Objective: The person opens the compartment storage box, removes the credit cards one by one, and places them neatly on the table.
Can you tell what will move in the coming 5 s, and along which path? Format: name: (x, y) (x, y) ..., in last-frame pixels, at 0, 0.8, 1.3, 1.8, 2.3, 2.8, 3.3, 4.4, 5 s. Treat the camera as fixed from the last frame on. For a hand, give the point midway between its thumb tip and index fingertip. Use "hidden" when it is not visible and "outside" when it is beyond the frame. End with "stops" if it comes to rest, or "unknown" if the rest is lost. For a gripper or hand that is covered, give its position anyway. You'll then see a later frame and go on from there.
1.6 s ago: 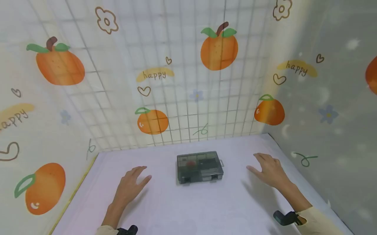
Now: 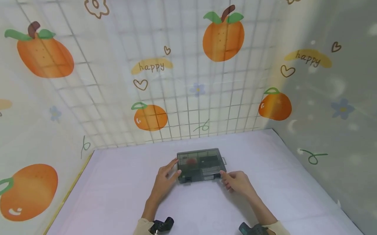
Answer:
right hand: (221, 177) (216, 177) (216, 177) (219, 179) (210, 182) (194, 181) (188, 180) (209, 176) (222, 168)

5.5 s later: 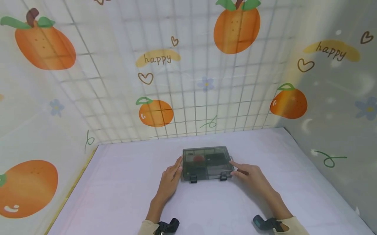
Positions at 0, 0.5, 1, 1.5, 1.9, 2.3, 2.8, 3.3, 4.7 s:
left hand: (180, 162) (182, 164) (183, 168) stops
right hand: (230, 167) (230, 160) (230, 149) (229, 138) (227, 138) (226, 137) (225, 138) (224, 141) (231, 143)

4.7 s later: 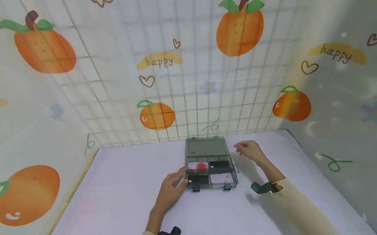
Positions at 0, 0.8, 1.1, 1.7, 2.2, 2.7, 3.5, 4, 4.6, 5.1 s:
right hand: (234, 146) (220, 169) (214, 171) (210, 175) (208, 175) (208, 175) (207, 172) stops

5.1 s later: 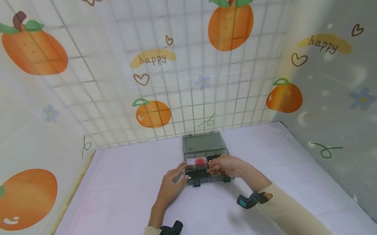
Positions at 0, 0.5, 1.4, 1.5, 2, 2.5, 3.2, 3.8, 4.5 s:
black VIP credit card: (198, 174) (198, 173) (197, 170) (197, 169) (200, 165) (202, 167) (201, 173) (201, 182) (200, 190)
right hand: (207, 166) (207, 165) (203, 165) (204, 164) (208, 162) (211, 164) (209, 169) (209, 178) (208, 185)

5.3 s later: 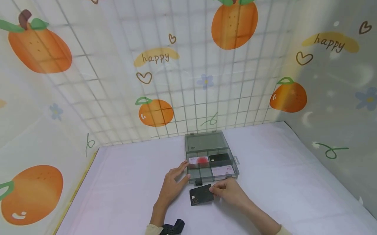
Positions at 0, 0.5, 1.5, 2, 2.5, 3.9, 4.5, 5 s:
right hand: (209, 191) (211, 194) (210, 173) (202, 161) (201, 158) (205, 157) (206, 154) (206, 152)

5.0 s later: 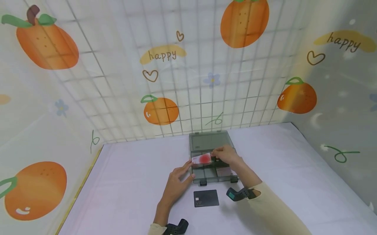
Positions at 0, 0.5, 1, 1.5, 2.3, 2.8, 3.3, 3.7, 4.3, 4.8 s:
white card with red circles: (201, 159) (200, 158) (202, 156) (209, 152) (225, 162) (230, 171) (233, 179) (236, 186) (234, 192) (232, 194)
right hand: (212, 152) (208, 153) (209, 152) (218, 149) (235, 159) (241, 167) (244, 176) (245, 182) (243, 189) (241, 191)

